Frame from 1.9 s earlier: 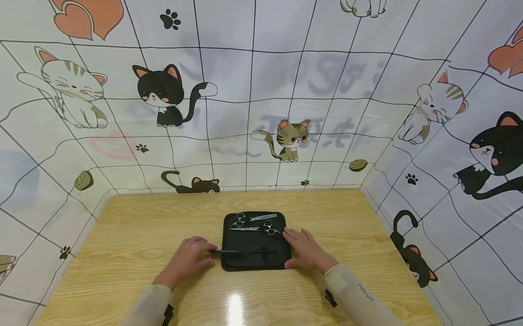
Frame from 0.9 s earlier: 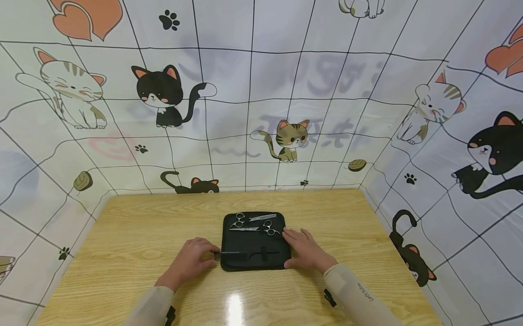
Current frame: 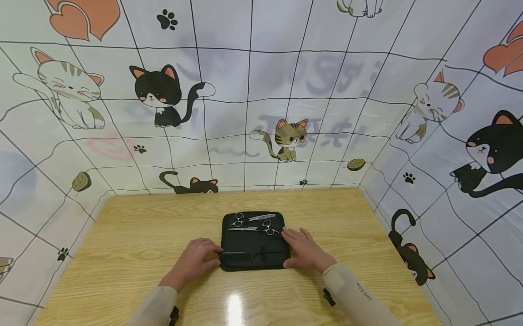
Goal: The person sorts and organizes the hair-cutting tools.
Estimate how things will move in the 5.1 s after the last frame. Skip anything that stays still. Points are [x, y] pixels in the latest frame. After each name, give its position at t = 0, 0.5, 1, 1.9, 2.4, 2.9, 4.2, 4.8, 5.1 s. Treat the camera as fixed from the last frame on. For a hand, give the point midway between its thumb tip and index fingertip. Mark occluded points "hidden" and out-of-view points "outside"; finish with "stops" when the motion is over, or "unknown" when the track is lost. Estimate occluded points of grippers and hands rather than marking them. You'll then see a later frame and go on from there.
left hand: [225, 257] [226, 257] [227, 256] [228, 255] [228, 256] [230, 255] [231, 255] [222, 241] [221, 235]

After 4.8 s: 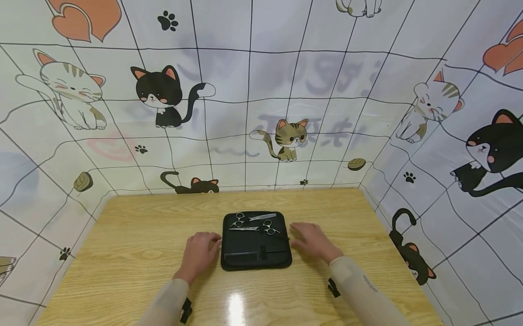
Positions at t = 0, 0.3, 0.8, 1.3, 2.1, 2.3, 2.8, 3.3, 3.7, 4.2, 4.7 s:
left hand: [223, 241] [222, 235] [223, 231] [225, 228] [224, 227] [225, 226] [223, 225] [224, 220] stops
right hand: [294, 233] [294, 228] [290, 222] [287, 220] [287, 221] [286, 220] [287, 218] stops

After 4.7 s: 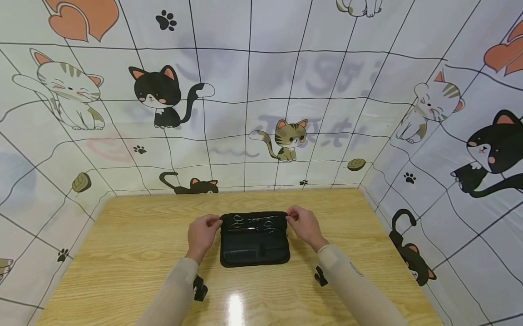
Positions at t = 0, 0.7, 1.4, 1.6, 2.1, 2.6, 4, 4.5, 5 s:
left hand: [225, 220] [224, 230] [224, 245] [225, 250] [225, 258] [233, 250] [257, 252] stops
right hand: [290, 218] [289, 226] [291, 239] [292, 242] [291, 251] [294, 246] [288, 232] stops

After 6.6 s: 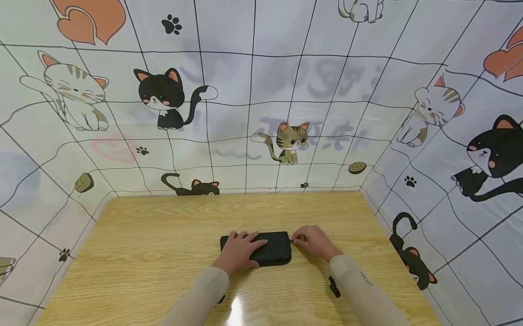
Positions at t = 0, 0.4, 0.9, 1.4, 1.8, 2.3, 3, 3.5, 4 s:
right hand: [297, 242] [297, 245] [297, 249] [297, 251] [297, 253] [296, 256] [294, 263] stops

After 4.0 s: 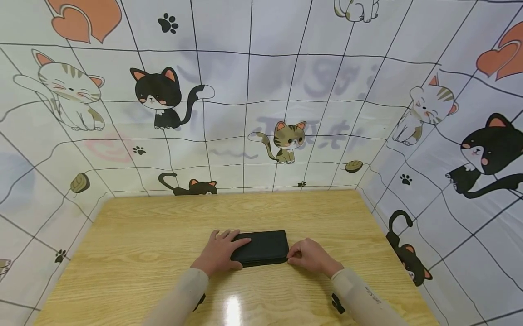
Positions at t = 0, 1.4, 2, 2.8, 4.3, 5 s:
black zippered tool case: [253, 249] [253, 246] [254, 244] [254, 244] [254, 241] [257, 237]
right hand: [291, 261] [286, 260] [280, 260] [271, 261] [267, 257] [275, 244]

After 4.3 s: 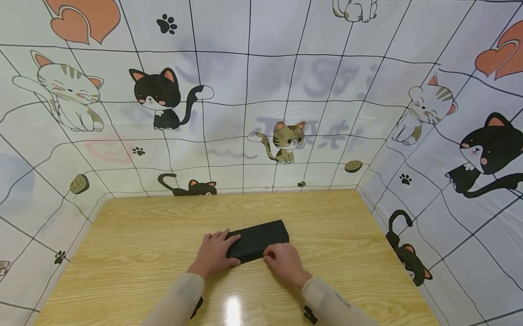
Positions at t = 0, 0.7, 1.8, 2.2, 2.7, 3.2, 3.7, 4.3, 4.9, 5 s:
left hand: [243, 249] [244, 245] [254, 250] stops
right hand: [267, 257] [275, 244] [275, 230] [275, 230] [276, 231] [276, 231] [277, 233] [277, 234] stops

